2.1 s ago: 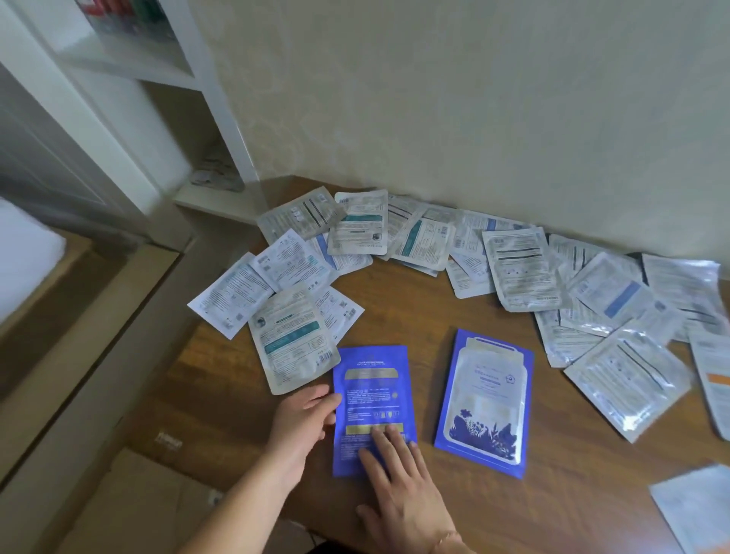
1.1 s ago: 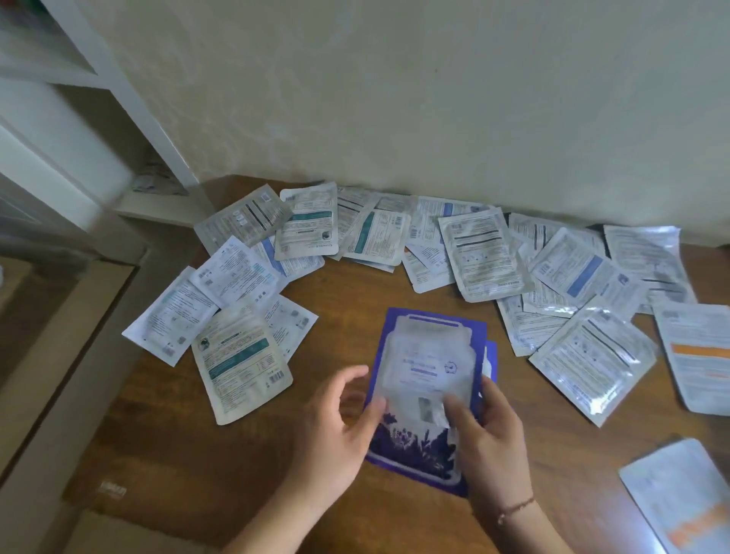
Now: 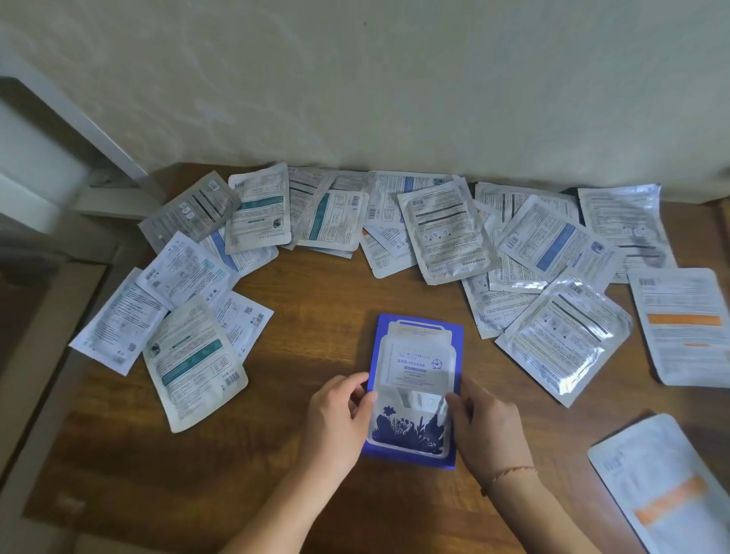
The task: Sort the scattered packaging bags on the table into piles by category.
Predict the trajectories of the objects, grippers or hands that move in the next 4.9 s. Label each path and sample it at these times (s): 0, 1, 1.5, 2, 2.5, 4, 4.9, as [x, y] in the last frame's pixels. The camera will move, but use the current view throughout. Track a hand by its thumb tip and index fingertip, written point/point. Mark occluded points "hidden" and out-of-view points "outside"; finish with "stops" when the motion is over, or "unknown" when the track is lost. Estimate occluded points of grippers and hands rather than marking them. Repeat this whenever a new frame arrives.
purple floral mask packet: [414, 388] [407, 363] [402, 357] [403, 367] [403, 367] [403, 367] [366, 356]
left hand: [378, 389]/[368, 368] [385, 430]/[364, 377] [386, 431]/[360, 361] [392, 436]/[347, 358] [406, 438]/[353, 359] [355, 327]/[338, 301] [342, 396]/[317, 352]
right hand: [449, 393]/[450, 397] [448, 370]/[439, 360] [390, 287]/[401, 278] [444, 306]/[457, 285] [440, 359]/[461, 329] [462, 344]/[473, 329] [409, 360]/[421, 351]

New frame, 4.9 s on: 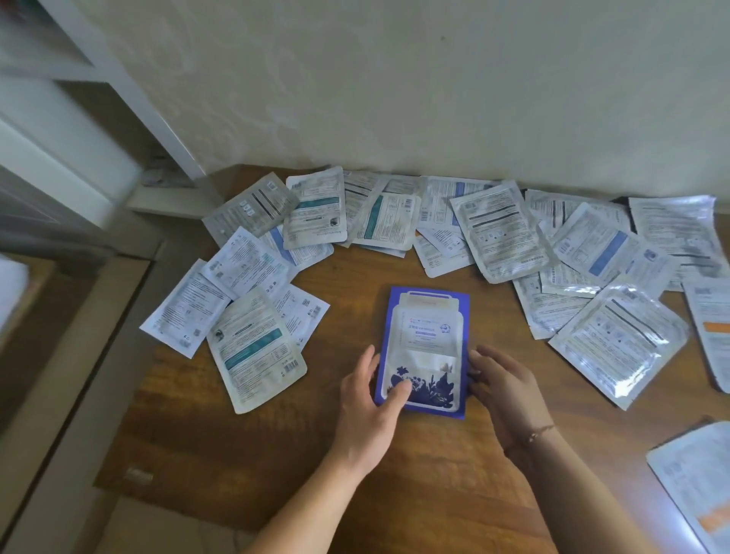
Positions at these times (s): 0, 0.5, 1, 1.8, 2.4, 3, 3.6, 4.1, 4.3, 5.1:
purple floral mask packet: [424, 350] [408, 346] stops
green illustrated mask packet: [255, 350] [256, 347] [249, 410] [474, 399] [520, 391] [496, 375] [495, 377] [500, 371] stops
blue illustrated mask packet: [610, 254] [610, 254] [610, 254] [610, 254] [610, 254] [610, 254] [610, 254] [600, 231] [600, 234] [658, 264]
left hand: [411, 383]/[377, 343] [285, 386]/[252, 340] [294, 471]/[249, 410] [461, 428]/[446, 408] [548, 468]/[535, 409] [540, 496]/[502, 437] [546, 494]/[513, 422] [624, 425]/[601, 405] [651, 320]/[630, 319] [614, 243]/[634, 242]
right hand: [468, 354]/[475, 348] [405, 356]/[405, 339] [275, 401]/[282, 406] [525, 386]/[515, 367] [535, 355]/[536, 344] [509, 403]/[503, 363] [570, 327]/[563, 288] [624, 227]/[634, 211] [634, 222]/[628, 218] outside

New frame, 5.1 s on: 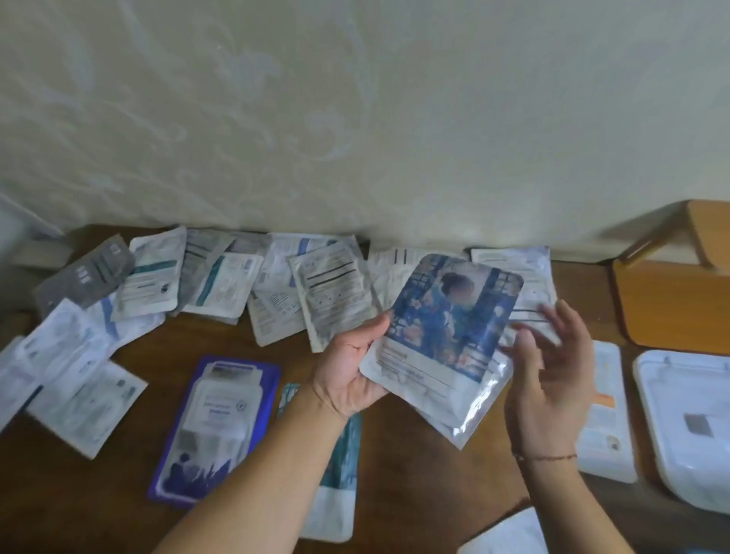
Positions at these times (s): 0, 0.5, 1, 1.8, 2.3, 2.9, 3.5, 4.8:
green illustrated mask packet: [219, 283] [219, 283] [219, 283] [219, 283] [219, 283] [219, 283] [232, 284] [306, 417]
blue illustrated mask packet: [443, 338] [319, 471] [387, 522] [430, 479] [455, 446] [488, 287] stops
left hand: [397, 318]/[428, 311] [267, 503]/[259, 483] outside/[309, 541] [355, 551]/[355, 476] outside/[355, 494] [322, 460]/[329, 426] [227, 323]/[225, 298] [261, 396]/[294, 401]
right hand: [525, 325]/[540, 302] [334, 444]/[360, 395] [408, 509]/[409, 487] [440, 492]/[443, 455] [454, 456]/[457, 424] [448, 328]/[455, 305] [264, 314]/[276, 305] [315, 449]/[322, 426]

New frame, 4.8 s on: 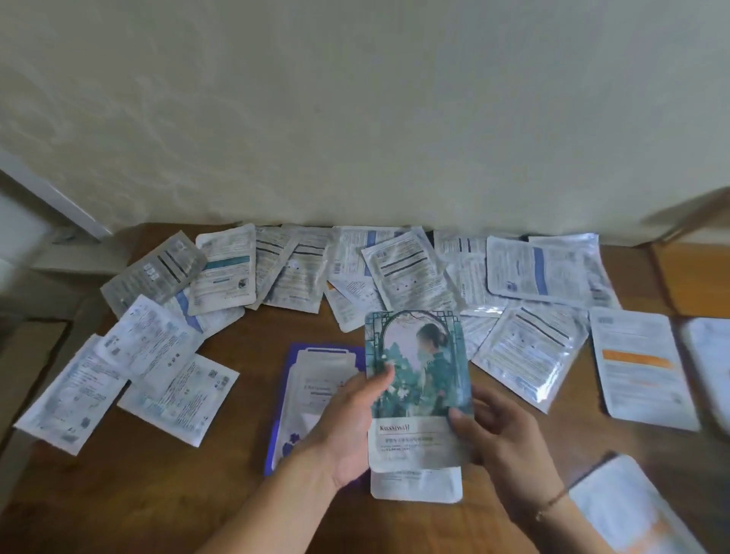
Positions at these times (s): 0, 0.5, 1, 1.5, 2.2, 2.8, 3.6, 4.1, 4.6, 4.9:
green illustrated mask packet: [417, 388] [420, 432] [418, 427] [412, 430] [422, 417] [422, 417] hidden hidden hidden hidden
green illustrated mask packet: [224, 267] [224, 267] [224, 267] [224, 267] [226, 266] [246, 317] [415, 427] stops
left hand: [400, 365]/[422, 370] [387, 358]/[392, 354] [393, 357]/[392, 342] [392, 356]/[392, 355] [246, 305]/[238, 283] [227, 342]/[232, 329] [439, 367]/[445, 347] [442, 367]/[444, 351] [430, 367]/[428, 353] [426, 366]/[428, 360]
right hand: [448, 411]/[446, 392] [444, 459]/[453, 436] [435, 486]/[452, 437] [421, 501]/[431, 460] [343, 412]/[350, 397] [277, 330]/[253, 307] [427, 478]/[437, 447] [433, 504]/[455, 443] [426, 504]/[438, 458] [426, 497]/[436, 467]

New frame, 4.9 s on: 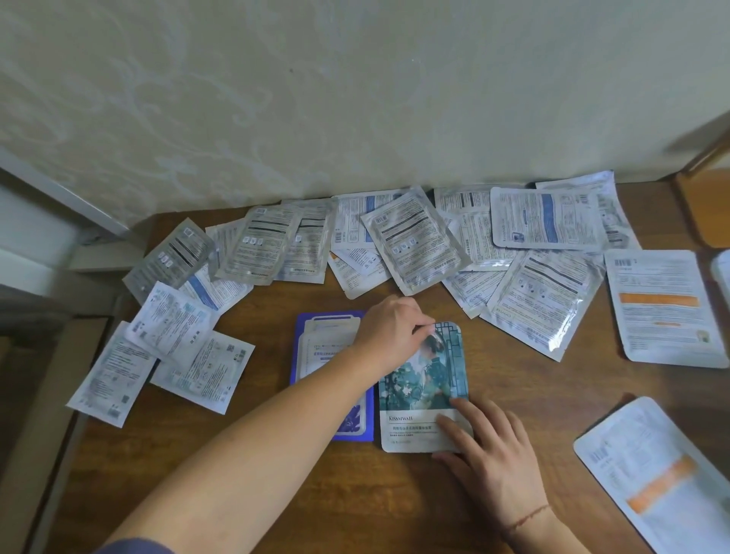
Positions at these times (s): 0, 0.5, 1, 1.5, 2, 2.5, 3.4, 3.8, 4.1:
blue illustrated mask packet: [365, 211] [365, 211] [365, 211] [381, 215] [392, 219] [539, 386] [524, 433] [523, 437] [517, 429]
silver packet with black stripes: [413, 241] [413, 241] [410, 241] [443, 244] [510, 220] stops
left hand: [432, 324]/[434, 319] [423, 318]/[420, 300] [372, 280]/[370, 261] [398, 247]/[386, 205] [363, 235]/[380, 220] [499, 388]/[468, 331] [534, 452]/[527, 407] [540, 463]/[546, 416] [562, 426]/[550, 382]
right hand: [438, 447]/[447, 419] [425, 435]/[436, 404] [415, 272]/[415, 244] [446, 273]/[436, 239] [484, 270]/[495, 227] [542, 385]/[551, 365] [619, 444]/[622, 396] [549, 339]/[546, 346] [562, 334]/[555, 309]

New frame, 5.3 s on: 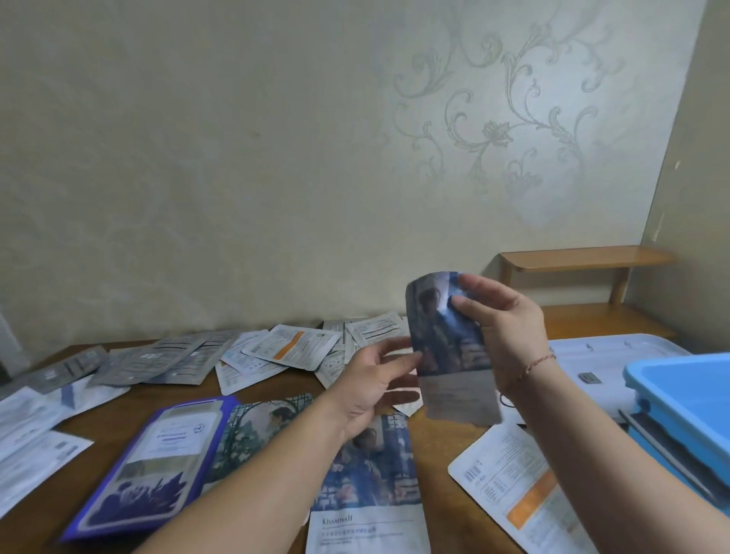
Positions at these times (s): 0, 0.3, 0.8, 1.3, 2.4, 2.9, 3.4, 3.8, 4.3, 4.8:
blue illustrated mask packet: [452, 346] [416, 388] [378, 479] [367, 489] [279, 442] stops
blue illustrated mask packet: [74, 395] [74, 395] [74, 395] [74, 395] [74, 395] [74, 395] [76, 414] [73, 416] [10, 454] [251, 402]
left hand: [426, 357]/[422, 344] [385, 395]/[379, 376] outside/[337, 543] outside [163, 462]/[162, 446] [11, 479]/[4, 439] outside outside [1, 475]/[14, 443] [180, 369]/[186, 361]
right hand: [452, 299]/[457, 279] [423, 366]/[445, 326] [376, 448]/[395, 399] [336, 491]/[346, 433] unknown

